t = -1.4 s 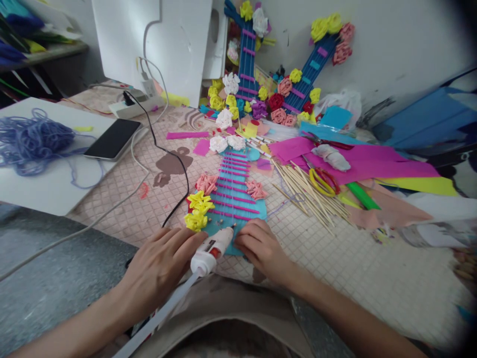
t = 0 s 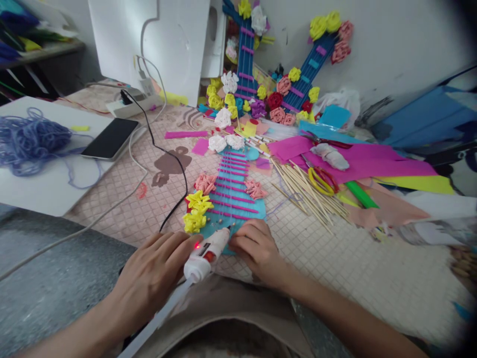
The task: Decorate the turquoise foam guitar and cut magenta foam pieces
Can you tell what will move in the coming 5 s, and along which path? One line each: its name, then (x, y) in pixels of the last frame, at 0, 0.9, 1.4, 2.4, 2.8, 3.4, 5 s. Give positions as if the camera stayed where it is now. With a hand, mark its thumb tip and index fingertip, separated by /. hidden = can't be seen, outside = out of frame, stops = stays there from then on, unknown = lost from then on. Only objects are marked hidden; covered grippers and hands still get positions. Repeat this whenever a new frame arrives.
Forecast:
white hot glue gun: (206, 256) (184, 192) (177, 166) (167, 130) (178, 125) (195, 117) hidden
left hand: (195, 262)/(204, 244) (182, 204)/(180, 195) unknown
right hand: (232, 245)/(230, 248) (231, 255)/(229, 259) (231, 255)/(231, 257) (312, 171)/(308, 171) (279, 154)/(270, 154) (233, 149)/(232, 149) (227, 135)/(228, 140)

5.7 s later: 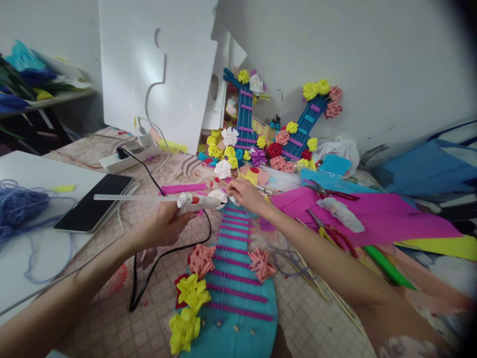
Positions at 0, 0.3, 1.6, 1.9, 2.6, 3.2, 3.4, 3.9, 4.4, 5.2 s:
white hot glue gun: (196, 202) hidden (217, 200) stops

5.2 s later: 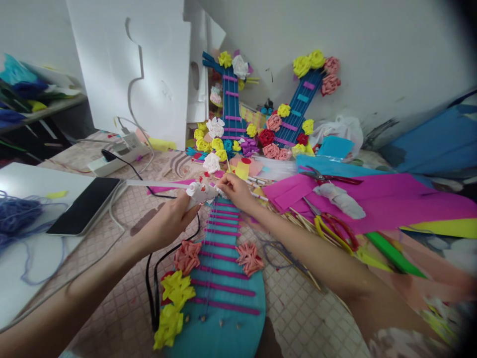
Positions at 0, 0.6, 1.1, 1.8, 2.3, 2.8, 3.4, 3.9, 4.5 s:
white hot glue gun: (200, 192) (201, 193) (196, 193) (163, 201) (193, 199) (173, 201) (149, 215) (123, 216) (132, 206)
left hand: (198, 206)/(194, 208) (198, 207)/(195, 203) (195, 208)/(191, 210) (166, 219)/(167, 222) (191, 215)/(191, 218) (171, 219)/(169, 223) (150, 232)/(143, 241) (129, 232)/(123, 235) (134, 224)/(126, 230)
right hand: (217, 184)/(220, 188) (218, 185)/(221, 189) (219, 184)/(221, 187) (217, 187)/(221, 190) (218, 186)/(221, 189) (218, 186)/(222, 190) (218, 194)/(222, 197) (235, 197)/(230, 192) (214, 277)/(211, 278)

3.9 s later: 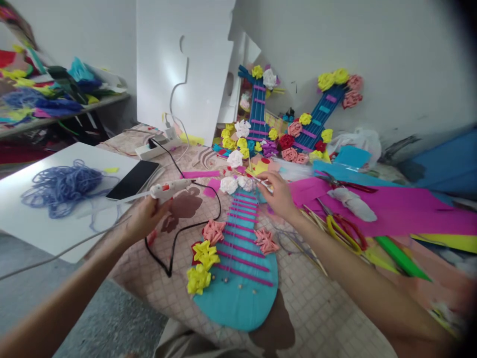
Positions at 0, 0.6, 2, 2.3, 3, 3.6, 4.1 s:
white hot glue gun: (167, 190) (174, 183) (191, 174) (183, 177) stops
left hand: (170, 203)/(165, 206) (175, 198)/(168, 201) (193, 182)/(195, 186) (182, 186)/(178, 191) (187, 191)/(181, 188) (232, 182)/(239, 181) (237, 183)/(244, 186)
right hand: (258, 186)/(255, 182) (237, 247)/(233, 249) (249, 184)/(245, 180) (247, 186)/(241, 178) (244, 189)/(240, 187) (244, 186)/(244, 189) (249, 189)/(246, 193)

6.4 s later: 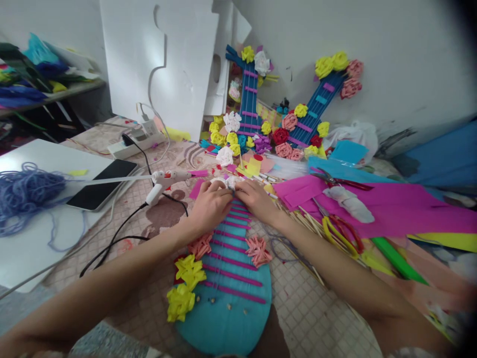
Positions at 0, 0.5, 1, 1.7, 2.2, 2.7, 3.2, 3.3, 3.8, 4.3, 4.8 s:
left hand: (232, 203)/(233, 203) (230, 203)/(229, 207) (230, 205)/(229, 207) (230, 190)/(231, 191) (225, 190)/(229, 184) (225, 188)/(228, 183) stops
right hand: (236, 198)/(235, 199) (238, 198)/(236, 201) (239, 198)/(237, 201) (238, 197)/(235, 198) (237, 200)/(236, 202) (237, 198)/(238, 199) (244, 200)/(234, 201) stops

